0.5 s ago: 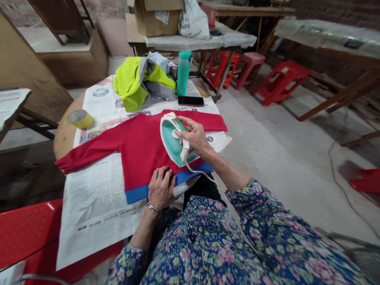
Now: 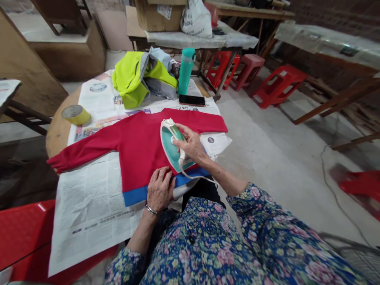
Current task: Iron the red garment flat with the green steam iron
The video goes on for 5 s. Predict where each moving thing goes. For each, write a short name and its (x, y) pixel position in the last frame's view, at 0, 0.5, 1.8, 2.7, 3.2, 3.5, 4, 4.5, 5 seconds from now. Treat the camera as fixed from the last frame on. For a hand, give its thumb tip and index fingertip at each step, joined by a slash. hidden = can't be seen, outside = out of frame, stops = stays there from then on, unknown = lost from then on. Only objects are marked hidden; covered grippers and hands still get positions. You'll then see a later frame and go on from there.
green and white steam iron: (176, 146) (179, 132) (206, 161) (209, 154) (203, 131) (206, 132) (200, 127) (195, 128) (188, 122)
left hand: (173, 176)/(174, 172) (172, 176)/(172, 172) (173, 163)/(172, 167) (191, 168)/(187, 153) (195, 173)/(187, 154) stops
right hand: (171, 142)/(170, 124) (174, 125)/(173, 110) (207, 162)/(204, 142) (208, 152)/(204, 134) (202, 124)/(200, 111) (206, 123)/(207, 111) (198, 120)/(198, 108) (194, 124)/(191, 110) (187, 117)/(183, 104)

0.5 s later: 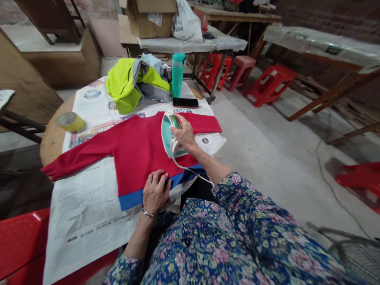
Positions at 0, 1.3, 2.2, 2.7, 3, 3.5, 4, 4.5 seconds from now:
green and white steam iron: (174, 135) (201, 162) (204, 155) (197, 133) (201, 133) (194, 129) (189, 130) (182, 124)
left hand: (169, 179)/(168, 175) (169, 166)/(169, 170) (187, 170)/(183, 155) (191, 174)/(183, 156) stops
right hand: (168, 128)/(166, 114) (202, 163)/(198, 144) (202, 153)/(198, 136) (195, 126)/(193, 113) (199, 125)/(200, 113) (192, 123)/(191, 110) (188, 126)/(184, 113) (180, 119)/(176, 107)

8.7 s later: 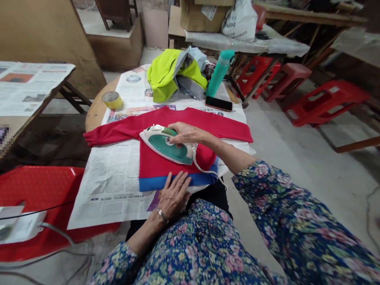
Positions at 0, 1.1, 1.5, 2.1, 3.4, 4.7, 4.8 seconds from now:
green and white steam iron: (167, 146) (172, 172) (166, 182) (209, 181) (179, 152) (201, 142) (197, 140)
left hand: (186, 191)/(191, 179) (152, 142)/(157, 141) (160, 150)/(162, 138) (160, 151)/(162, 137) (170, 171)/(157, 145) (169, 165)/(160, 158) (168, 166)/(160, 158)
right hand: (170, 143)/(169, 138) (161, 171)/(164, 168) (156, 193)/(155, 184) (212, 189)/(199, 177) (173, 144)/(167, 135) (194, 127)/(196, 127) (188, 125)/(190, 124)

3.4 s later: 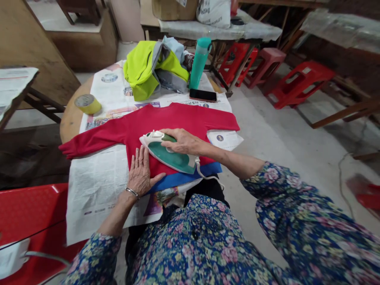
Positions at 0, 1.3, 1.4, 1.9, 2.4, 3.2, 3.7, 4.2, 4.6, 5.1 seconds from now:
green and white steam iron: (169, 151) (190, 138) (186, 136) (171, 138) (169, 133) (168, 143) (170, 126) (153, 132) (163, 156) (208, 165)
left hand: (163, 172)/(145, 147) (161, 166)/(151, 160) (161, 166)/(151, 160) (160, 171)/(160, 157) (161, 174)/(161, 158) (164, 175)/(156, 157) (164, 174)/(154, 161) (164, 173)/(153, 161) (157, 170)/(138, 153) (155, 168)/(146, 153)
right hand: (161, 144)/(154, 136) (181, 123)/(182, 123) (175, 122)/(176, 121) (165, 133)/(165, 117) (166, 121)/(169, 111) (164, 137)/(158, 128) (168, 113)/(173, 112) (147, 127)/(141, 117) (164, 156)/(152, 146) (217, 170)/(204, 154)

